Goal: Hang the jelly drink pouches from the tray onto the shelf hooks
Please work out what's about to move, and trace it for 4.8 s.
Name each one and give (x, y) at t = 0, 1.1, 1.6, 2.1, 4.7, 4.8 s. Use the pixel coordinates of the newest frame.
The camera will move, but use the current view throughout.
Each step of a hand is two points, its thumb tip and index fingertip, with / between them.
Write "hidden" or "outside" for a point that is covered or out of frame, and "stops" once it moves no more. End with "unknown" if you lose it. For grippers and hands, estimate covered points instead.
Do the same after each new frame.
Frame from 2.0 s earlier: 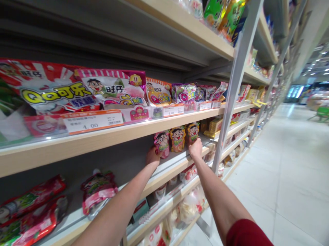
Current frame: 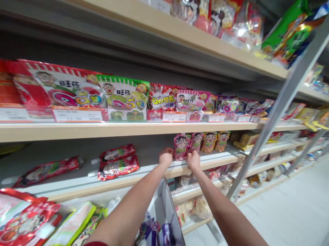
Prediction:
red jelly drink pouch: (118, 168) (118, 168) (122, 168) (130, 176) (162, 148) (162, 148)
left hand: (172, 151)/(174, 151) (168, 157)/(168, 152) (104, 182)/(106, 180) (120, 174)/(120, 176) (114, 161)/(117, 155) (110, 162)/(115, 159)
right hand: (189, 152)/(187, 150) (193, 152)/(192, 151) (133, 163)/(133, 166) (132, 182)/(132, 189) (168, 161)/(170, 154) (159, 164)/(159, 156)

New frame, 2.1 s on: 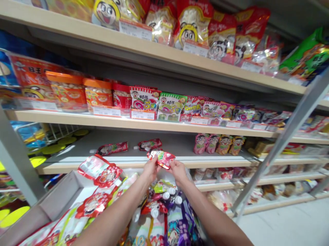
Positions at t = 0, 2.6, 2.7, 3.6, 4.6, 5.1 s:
red jelly drink pouch: (163, 159) (185, 143) (185, 143) (185, 143) hidden hidden
red jelly drink pouch: (150, 145) (151, 144) (151, 144) (159, 160) (187, 147) (187, 144)
left hand: (159, 156)/(159, 157) (149, 148)/(150, 144) (147, 149)/(149, 147) (154, 153)/(154, 155) (181, 148)/(181, 150) (181, 146)/(182, 146)
right hand: (168, 161)/(168, 165) (190, 153)/(191, 148) (183, 154)/(183, 148) (163, 157)/(162, 161) (194, 149)/(191, 149) (194, 147)/(191, 146)

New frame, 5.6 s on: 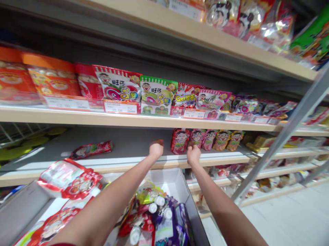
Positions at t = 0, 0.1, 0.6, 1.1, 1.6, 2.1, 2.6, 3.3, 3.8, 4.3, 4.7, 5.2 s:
red jelly drink pouch: (91, 150) (91, 150) (91, 149) (120, 154) (139, 161) (143, 167) (160, 159) (183, 144) (181, 141) stops
lime green jelly drink pouch: (148, 193) (148, 193) (148, 193) (148, 193) (148, 193) (148, 193) (148, 193) (148, 193) (148, 193) (148, 193) (148, 193) (155, 194)
left hand: (158, 145)/(160, 141) (149, 146)/(151, 142) (103, 154)/(109, 143) (125, 161)/(130, 154) (134, 158)/(131, 158) (140, 172)/(138, 174) (152, 164)/(152, 165) (174, 150)/(175, 150) (173, 146)/(173, 145) (173, 146)/(174, 146) (163, 159)/(166, 156) (143, 207)/(155, 198)
right hand: (191, 146)/(189, 144) (187, 149)/(186, 146) (139, 162)/(135, 162) (143, 163)/(140, 160) (146, 155)/(145, 159) (148, 167)/(149, 171) (166, 164)/(166, 163) (186, 150)/(187, 151) (186, 148)/(184, 146) (187, 149)/(185, 145) (186, 156)/(186, 151) (169, 202)/(159, 195)

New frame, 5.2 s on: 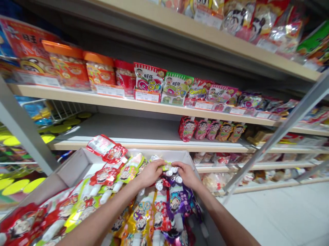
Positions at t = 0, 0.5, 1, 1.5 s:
lime green jelly drink pouch: (166, 167) (165, 166) (162, 158) (156, 157)
left hand: (162, 169)/(169, 165) (163, 169)/(169, 166) (158, 154)/(163, 154) (149, 150)/(152, 152)
right hand: (179, 169)/(171, 165) (177, 171)/(169, 165) (170, 156)/(166, 153) (163, 145)/(162, 146)

